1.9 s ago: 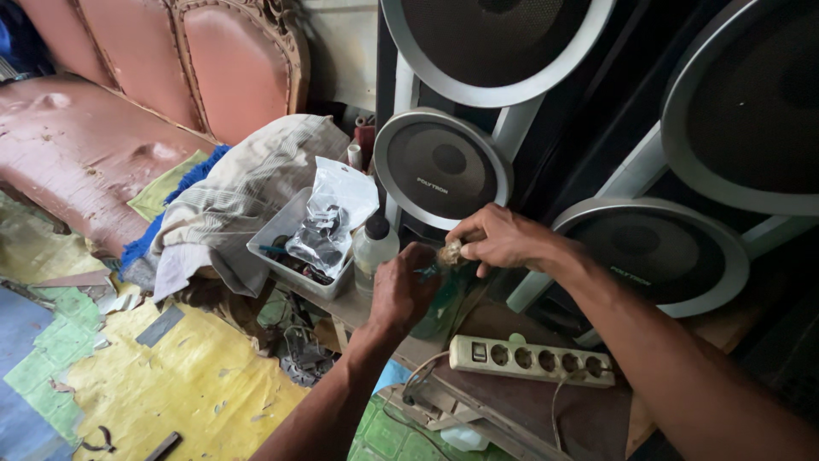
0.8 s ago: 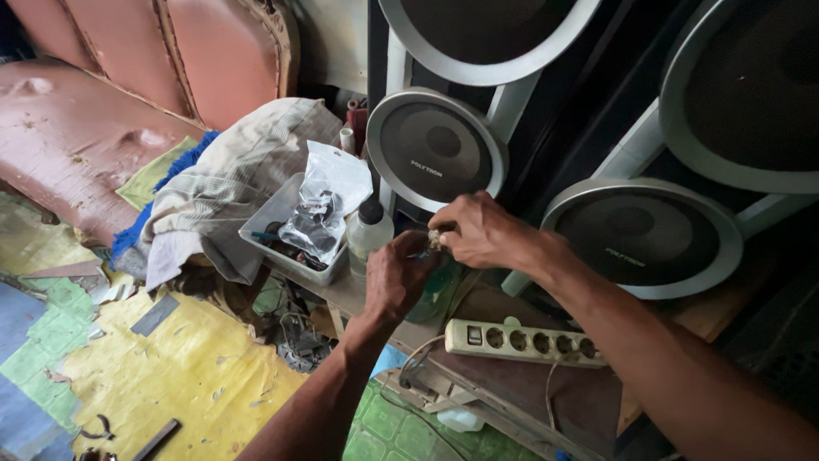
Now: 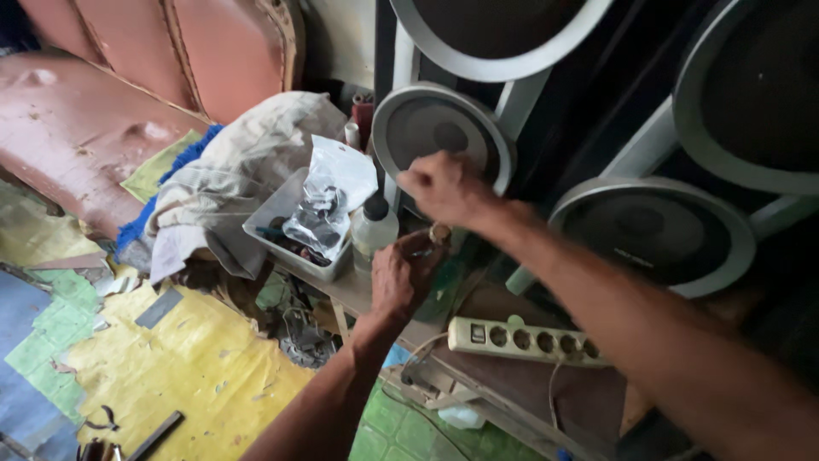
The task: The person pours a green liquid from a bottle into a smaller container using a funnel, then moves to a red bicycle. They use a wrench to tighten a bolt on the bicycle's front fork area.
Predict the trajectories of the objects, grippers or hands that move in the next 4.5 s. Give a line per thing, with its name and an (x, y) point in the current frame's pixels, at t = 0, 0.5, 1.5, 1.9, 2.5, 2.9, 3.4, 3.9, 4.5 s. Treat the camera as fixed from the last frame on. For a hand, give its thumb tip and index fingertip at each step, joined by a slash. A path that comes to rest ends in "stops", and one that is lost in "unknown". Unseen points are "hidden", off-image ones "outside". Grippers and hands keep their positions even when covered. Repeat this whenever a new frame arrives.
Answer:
corked glass bottle of green liquid: (439, 275) (431, 262) (428, 258) (432, 266) (440, 299) (326, 348) (64, 331) outside outside
left hand: (444, 248)/(437, 236) (440, 250)/(433, 239) (438, 251)/(433, 238) (433, 256)/(429, 226) (428, 316)/(404, 281) (273, 322)/(282, 341) outside outside outside
right hand: (412, 181)/(419, 192) (403, 193)/(418, 205) (395, 201)/(413, 216) (456, 242)/(450, 232) (417, 306)/(443, 255) (315, 376)/(328, 296) (57, 369)/(72, 282) outside outside

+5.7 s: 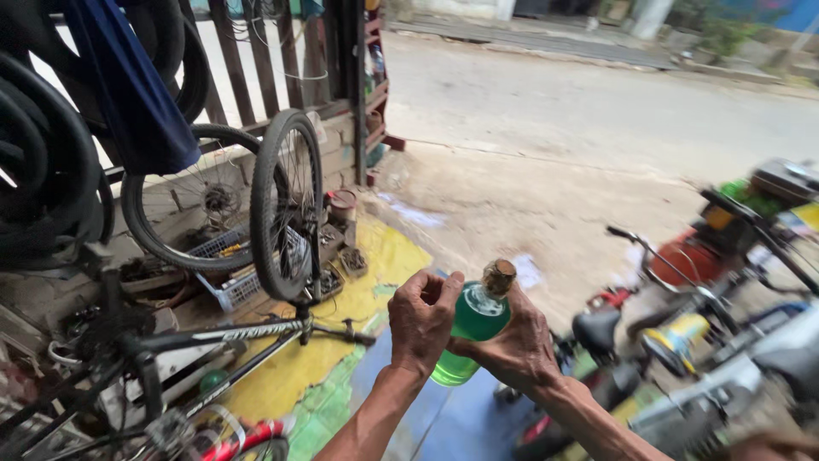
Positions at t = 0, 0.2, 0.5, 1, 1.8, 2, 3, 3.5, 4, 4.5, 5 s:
corked glass bottle of green liquid: (473, 323) (475, 249) (468, 167) (495, 103) (518, 23) (523, 13) outside (466, 25) (437, 34) (420, 29) (406, 29)
left hand: (457, 275)/(447, 294) (453, 225)/(446, 245) (452, 162)/(446, 181) (485, 100)/(480, 114) (497, 46)/(492, 57) (501, 39)/(496, 50) (495, 30)/(487, 40) (456, 47)/(446, 58) (434, 57)/(424, 66) (420, 58)/(410, 66) (400, 54)/(389, 61)
right hand: (452, 343)/(480, 292) (454, 280)/(473, 241) (451, 199)/(468, 173) (482, 129)/(496, 114) (500, 62)/(505, 51) (505, 51)/(508, 42) (496, 38)/(492, 31) (455, 60)/(453, 51) (429, 68)/(426, 60) (409, 65)/(404, 54) (386, 71)/(380, 58)

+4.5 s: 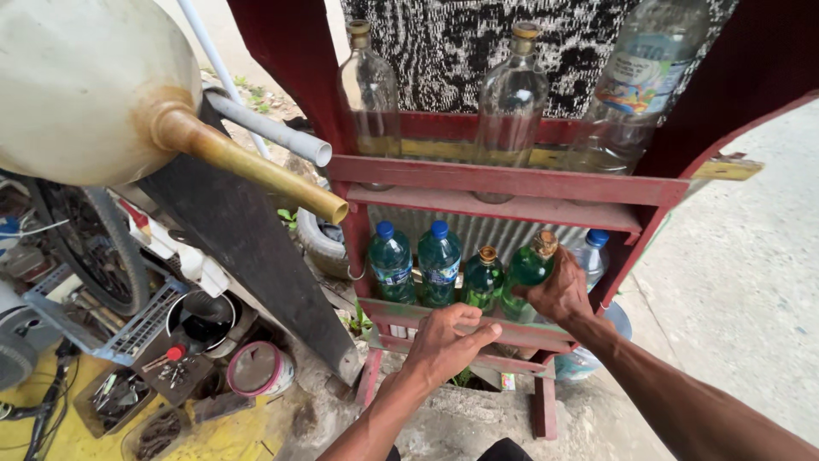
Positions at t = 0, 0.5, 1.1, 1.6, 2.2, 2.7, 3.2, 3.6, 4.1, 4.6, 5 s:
corked glass bottle of green liquid: (527, 273) (469, 235) (428, 207) (425, 232) (425, 232) (425, 232) (425, 232) (417, 224) (426, 215) (415, 221) (416, 220)
left hand: (497, 331)/(476, 313) (449, 270)/(425, 256) (410, 234)/(388, 222) (395, 245)/(378, 234) (384, 240)/(372, 228) (385, 236)/(377, 227) (382, 237)/(374, 230) (380, 231)/(372, 222) (379, 227)/(371, 219) (376, 229)/(368, 219) (319, 256)/(313, 249)
right hand: (513, 290)/(543, 246) (456, 253)/(475, 211) (425, 217)/(443, 179) (370, 214)/(382, 182) (375, 199)/(389, 182) (417, 204)/(429, 202) (403, 196)/(422, 208) (432, 199)/(449, 184) (441, 185)/(451, 190) (421, 198)/(446, 188) (334, 267)/(341, 265)

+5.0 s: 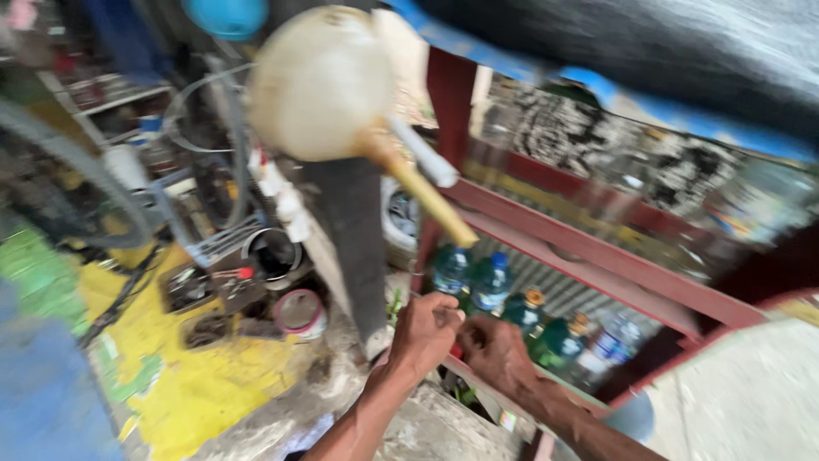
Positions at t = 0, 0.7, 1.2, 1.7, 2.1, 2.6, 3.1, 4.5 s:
left hand: (460, 316)/(456, 305) (208, 354)/(205, 354) (21, 354)/(21, 369) outside outside outside outside outside
right hand: (462, 331)/(466, 333) (228, 372)/(208, 361) (68, 363)/(34, 349) outside outside outside outside outside

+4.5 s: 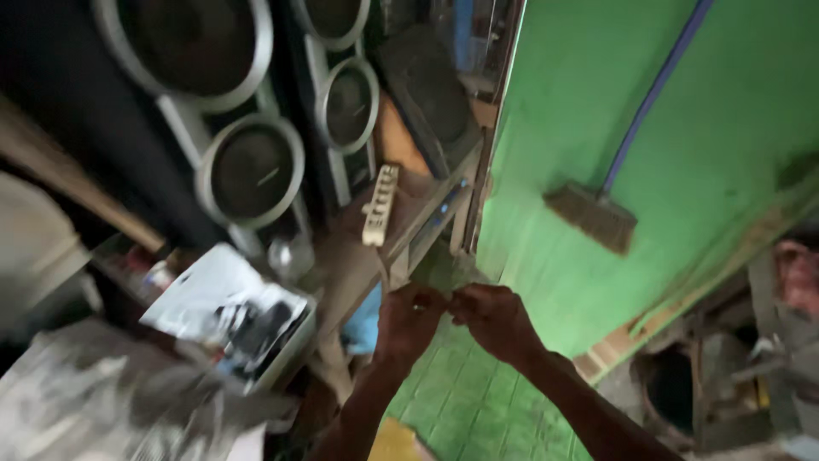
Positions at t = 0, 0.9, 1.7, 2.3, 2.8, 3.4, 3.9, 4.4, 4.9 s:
white power strip: (380, 205) (380, 205) (380, 205) (380, 205) (380, 205) (416, 197) (413, 207) (414, 204) (415, 212)
white electrical plug with cord: hidden (413, 164) (427, 140) (459, 45) (459, 45) (443, 103) (440, 83) (435, 93) (437, 76)
left hand: (440, 302)/(438, 300) (438, 185)/(423, 186) (428, 187)/(423, 189) (421, 172)/(420, 175) (442, 189)/(439, 188) (450, 178)/(446, 181) (443, 179)/(424, 185) (437, 180)/(422, 184) (434, 175)/(427, 176)
right hand: (459, 311)/(454, 311) (457, 166)/(456, 168) (410, 181)/(407, 189) (419, 162)/(417, 166) (452, 173)/(448, 182) (427, 189)/(431, 197) (423, 179)/(432, 183) (423, 183)/(429, 185) (426, 181)/(426, 175)

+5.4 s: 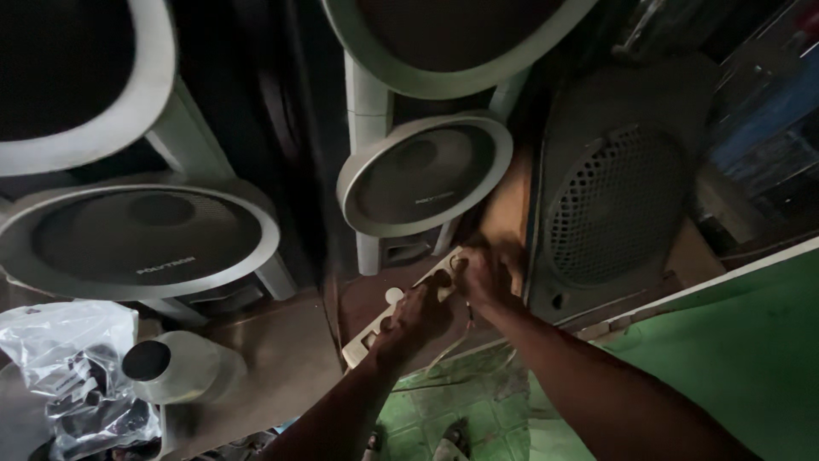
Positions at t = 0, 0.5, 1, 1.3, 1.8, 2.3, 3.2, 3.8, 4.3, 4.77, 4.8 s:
white power strip: (403, 307) (403, 309) (386, 303) (387, 269) (387, 269) hidden hidden hidden hidden hidden hidden
white electrical plug with cord: (459, 264) (459, 266) (410, 300) hidden hidden hidden hidden hidden hidden hidden hidden
left hand: (444, 301)/(447, 278) (447, 306)/(445, 275) (405, 293)/(392, 279) (314, 332)/(299, 313) outside outside unknown
right hand: (459, 259)/(457, 264) (461, 249)/(464, 256) (436, 266)/(433, 262) (300, 322)/(299, 310) outside outside unknown

